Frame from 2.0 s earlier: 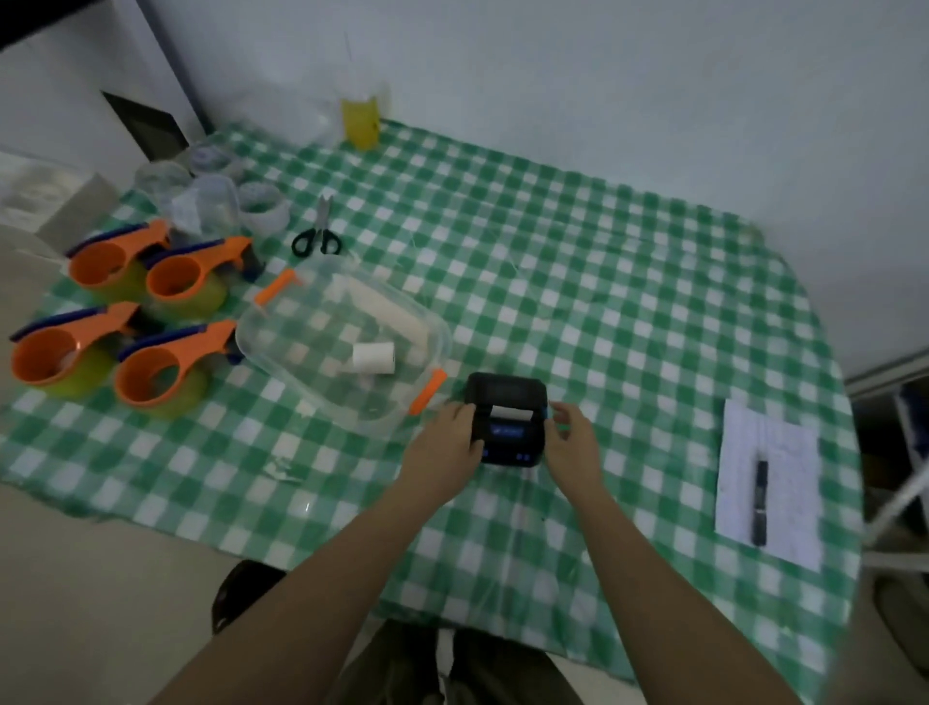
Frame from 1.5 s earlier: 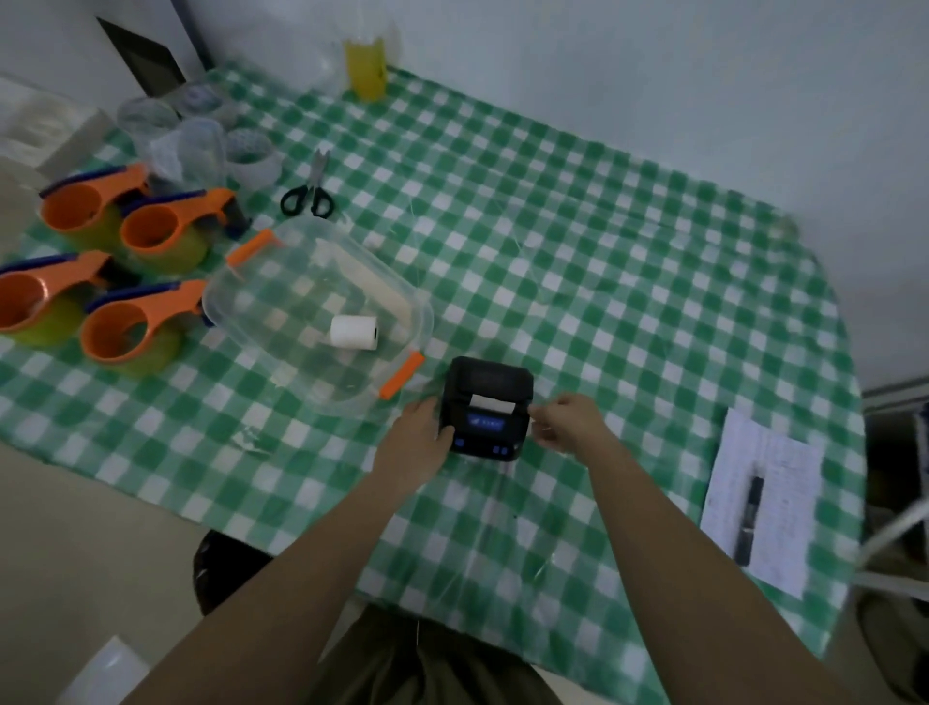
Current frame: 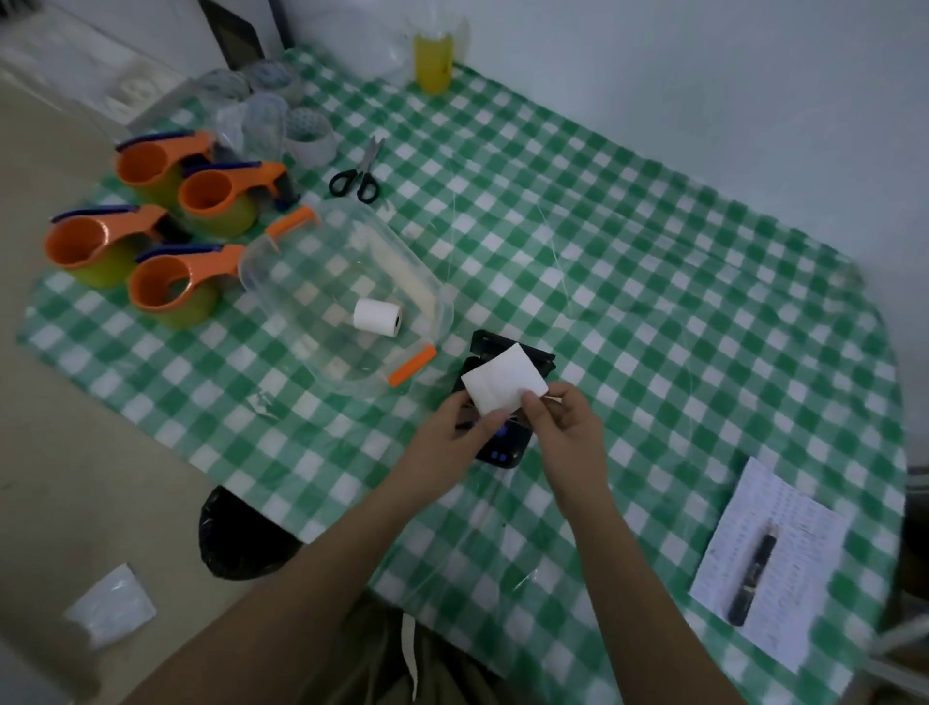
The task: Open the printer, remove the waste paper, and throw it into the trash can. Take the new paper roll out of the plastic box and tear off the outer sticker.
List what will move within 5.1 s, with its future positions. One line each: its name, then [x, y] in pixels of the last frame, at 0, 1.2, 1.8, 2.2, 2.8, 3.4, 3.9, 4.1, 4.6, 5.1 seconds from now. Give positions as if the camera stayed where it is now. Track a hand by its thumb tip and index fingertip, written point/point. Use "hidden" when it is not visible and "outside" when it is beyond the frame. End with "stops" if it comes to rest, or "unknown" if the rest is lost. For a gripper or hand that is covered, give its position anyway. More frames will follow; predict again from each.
white waste paper: [504, 379] [180, 550] [54, 575] hidden hidden hidden hidden hidden hidden hidden
white paper roll: [377, 317] [377, 317] [377, 317] [373, 317] [362, 298] [394, 311] [427, 304] [440, 296] [455, 293] [456, 287]
red-bordered white sticker: hidden hidden hidden hidden hidden [358, 299] [397, 311] [422, 306] [444, 305] [446, 295]
left hand: [501, 409]/[491, 392] [184, 560]/[162, 560] [52, 403]/[69, 394] [264, 314]/[265, 301] [283, 277]/[282, 268] [334, 327]/[350, 268] [381, 294]/[402, 273] [401, 289]/[417, 260] [429, 287]/[434, 259] [442, 280]/[445, 251]
right hand: [525, 393]/[525, 397] [187, 521]/[184, 526] [200, 412]/[192, 411] [356, 304]/[353, 291] [336, 313]/[351, 253] [337, 340]/[345, 282] [407, 318]/[415, 280] [429, 304]/[439, 284] [455, 301]/[461, 274] [462, 287]/[459, 277]

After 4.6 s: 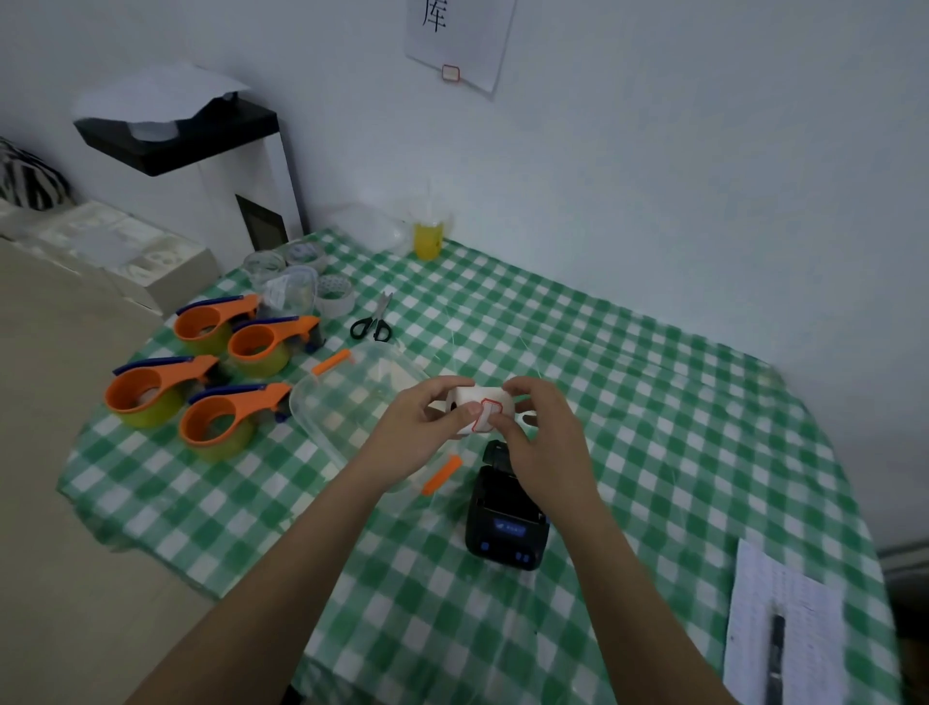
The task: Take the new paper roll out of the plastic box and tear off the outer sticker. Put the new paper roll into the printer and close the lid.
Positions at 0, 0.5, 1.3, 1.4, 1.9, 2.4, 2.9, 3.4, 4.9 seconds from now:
white paper roll: [482, 408] [483, 401] [492, 404] [492, 404] [492, 405] [464, 403] [480, 357] [510, 425] [514, 477]
red-bordered white sticker: [488, 416] [487, 409] [498, 409] [497, 409] [495, 410] [526, 403] [472, 417] [461, 453] [453, 481]
left hand: [479, 403]/[477, 384] [485, 398]/[484, 378] [490, 390]/[494, 389] [486, 388]/[491, 392] [482, 387]/[490, 395] [457, 386]/[456, 389] [485, 353]/[470, 344] [508, 411]/[501, 403] [517, 458]/[519, 467]
right hand: [495, 413]/[498, 393] [499, 402]/[495, 396] [515, 396]/[510, 401] [516, 397]/[509, 402] [517, 407]/[510, 406] [552, 390]/[542, 394] [466, 414]/[477, 421] [518, 455]/[525, 403] [521, 504]/[529, 462]

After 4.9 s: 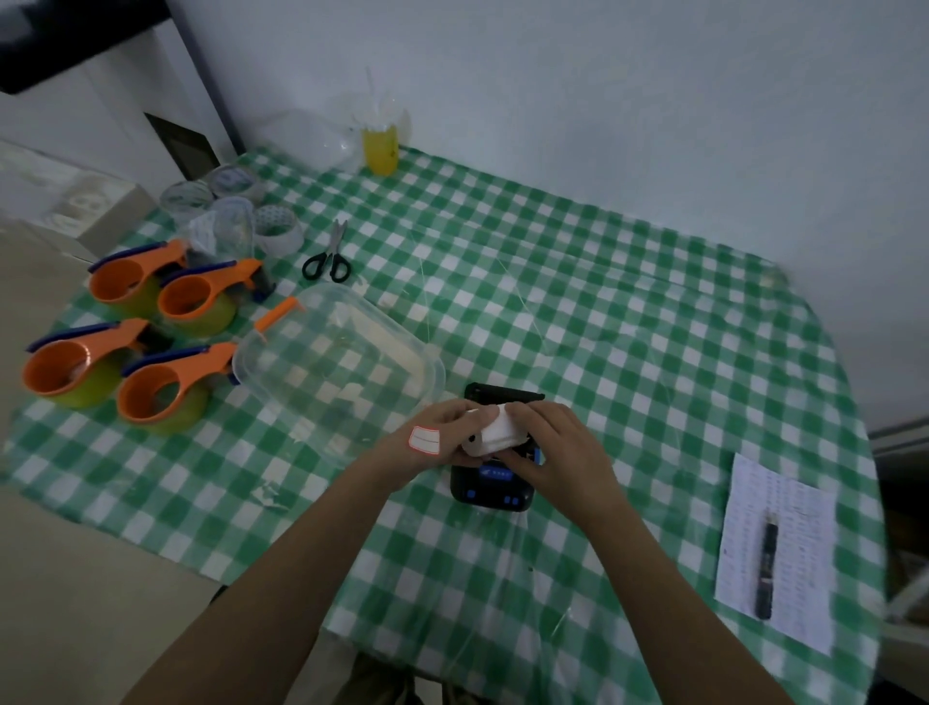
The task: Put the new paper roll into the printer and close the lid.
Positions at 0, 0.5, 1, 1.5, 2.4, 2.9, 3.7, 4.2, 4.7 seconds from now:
white paper roll: [493, 429] [496, 434] [497, 435] [500, 436] [498, 448] stops
red-bordered white sticker: [425, 440] [440, 445] [468, 490] [478, 482] [464, 492] [454, 503] [446, 514] [452, 512] [447, 519]
left hand: [495, 409]/[498, 415] [498, 418]/[500, 420] [474, 446]/[480, 425] [485, 450]/[494, 385] [471, 453]/[481, 440] [480, 477]/[481, 441] [476, 481]/[484, 433] [478, 478]/[486, 413] [469, 496]/[467, 442]
right hand: [504, 455]/[510, 409] [508, 453]/[513, 450] [510, 457]/[513, 456] [513, 454]/[509, 460] [516, 458]/[516, 461] [518, 451]/[513, 456] [519, 463]/[514, 455] [516, 454]/[513, 456] [531, 482]/[540, 441]

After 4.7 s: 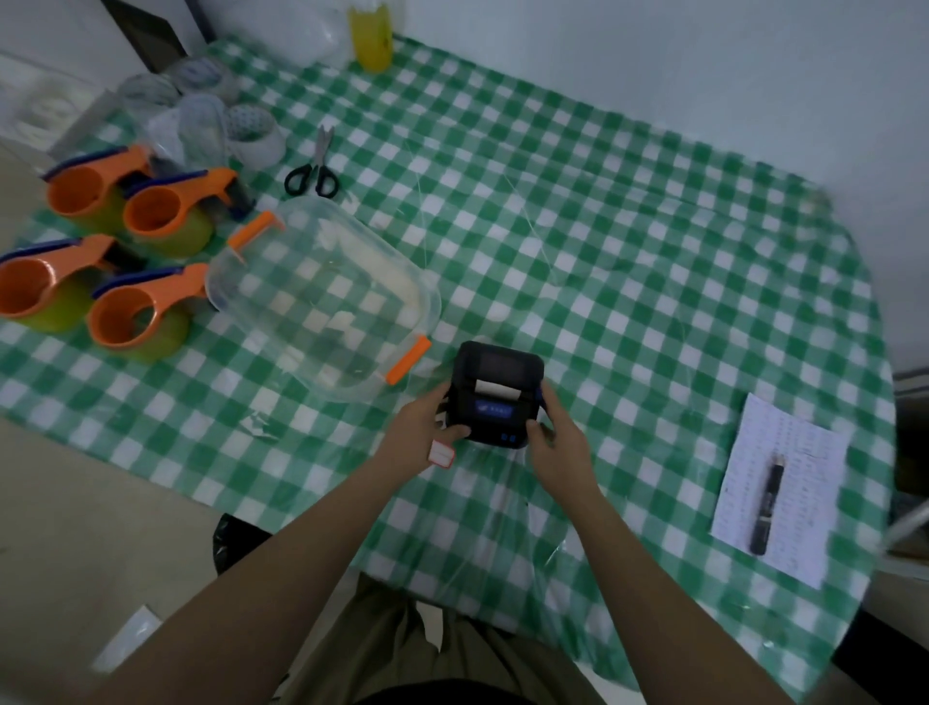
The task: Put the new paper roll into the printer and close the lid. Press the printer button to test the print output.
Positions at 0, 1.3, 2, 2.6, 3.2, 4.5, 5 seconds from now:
left hand: [465, 431]/[464, 376] [468, 430]/[464, 395] [463, 430]/[464, 395] [464, 431]/[464, 392] [468, 430]/[465, 394] [469, 431]/[469, 393] [459, 420]/[463, 387]
right hand: [530, 419]/[542, 377] [528, 426]/[550, 386] [528, 427]/[550, 390] [528, 426]/[551, 390] [529, 428]/[549, 391] [529, 424]/[548, 394] [518, 440]/[540, 401]

